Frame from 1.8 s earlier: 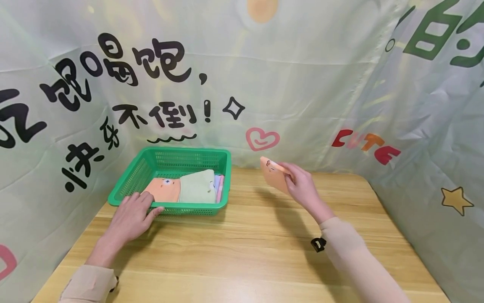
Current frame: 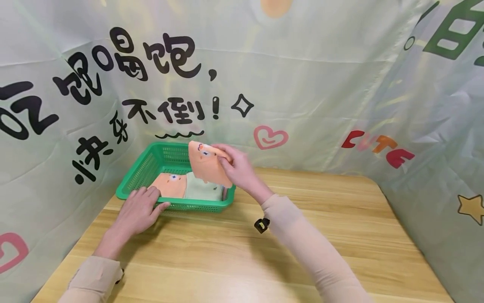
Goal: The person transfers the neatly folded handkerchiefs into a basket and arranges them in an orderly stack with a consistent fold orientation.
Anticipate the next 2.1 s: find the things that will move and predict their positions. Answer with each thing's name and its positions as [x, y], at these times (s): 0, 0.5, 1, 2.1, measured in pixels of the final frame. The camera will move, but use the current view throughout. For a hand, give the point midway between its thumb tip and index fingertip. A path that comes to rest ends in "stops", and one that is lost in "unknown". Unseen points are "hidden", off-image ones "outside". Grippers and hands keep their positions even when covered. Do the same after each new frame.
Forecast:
folded orange cartoon handkerchief: [209, 164] [197, 180] [202, 181] hidden
right hand: [218, 151] [204, 165] [208, 168] unknown

